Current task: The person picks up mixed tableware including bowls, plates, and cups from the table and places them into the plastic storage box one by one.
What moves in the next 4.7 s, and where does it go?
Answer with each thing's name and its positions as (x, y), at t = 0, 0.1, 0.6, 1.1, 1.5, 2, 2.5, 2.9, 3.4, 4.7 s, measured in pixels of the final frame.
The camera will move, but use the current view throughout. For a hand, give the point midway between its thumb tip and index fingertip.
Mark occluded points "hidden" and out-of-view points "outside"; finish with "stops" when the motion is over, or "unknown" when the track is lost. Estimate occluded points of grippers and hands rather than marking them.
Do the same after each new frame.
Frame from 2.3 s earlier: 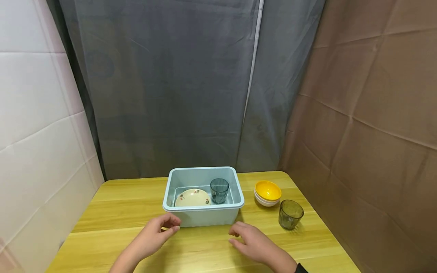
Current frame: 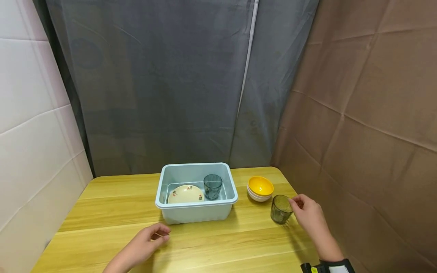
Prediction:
smoky glass cup: (281, 209) (281, 209) (281, 209) (280, 209) (275, 212) (261, 217) (241, 222) (224, 227) (211, 230) (195, 233)
left hand: (175, 235) (175, 235) (174, 235) (175, 234) (175, 234) (174, 232) (177, 230) (182, 229) (189, 227) (192, 226)
right hand: (295, 202) (296, 201) (294, 201) (294, 203) (289, 204) (274, 208) (254, 214) (237, 218) (223, 221) (209, 225)

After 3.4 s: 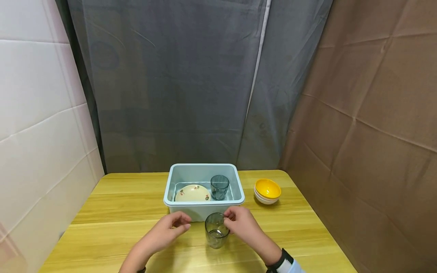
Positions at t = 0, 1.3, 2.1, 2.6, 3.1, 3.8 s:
smoky glass cup: (216, 230) (201, 232) (189, 233) (186, 220) (199, 194) (215, 170)
left hand: (195, 225) (198, 224) (189, 223) (187, 208) (199, 183) (214, 162)
right hand: (228, 221) (215, 224) (214, 228) (219, 237) (221, 240) (225, 242)

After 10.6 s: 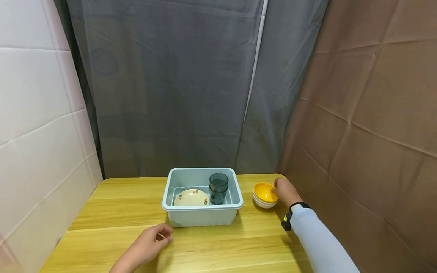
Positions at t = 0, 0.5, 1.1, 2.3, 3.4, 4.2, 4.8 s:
yellow bowl: (266, 193) (265, 193) (266, 193) (268, 192) (270, 196) (251, 210) (232, 222)
left hand: (179, 236) (178, 237) (177, 237) (177, 237) (174, 233) (175, 228) (185, 228)
right hand: (279, 190) (279, 190) (279, 190) (283, 187) (284, 193) (263, 206) (244, 215)

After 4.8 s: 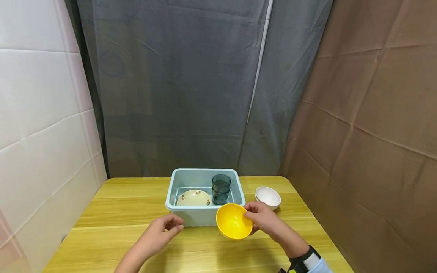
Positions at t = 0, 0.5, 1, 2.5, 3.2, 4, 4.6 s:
yellow bowl: (234, 221) (219, 229) (209, 232) (206, 232) (202, 229) (194, 191) (195, 179)
left hand: (188, 227) (197, 223) (200, 220) (200, 223) (196, 220) (188, 185) (191, 173)
right hand: (246, 215) (232, 223) (222, 224) (219, 225) (221, 221) (231, 232) (233, 237)

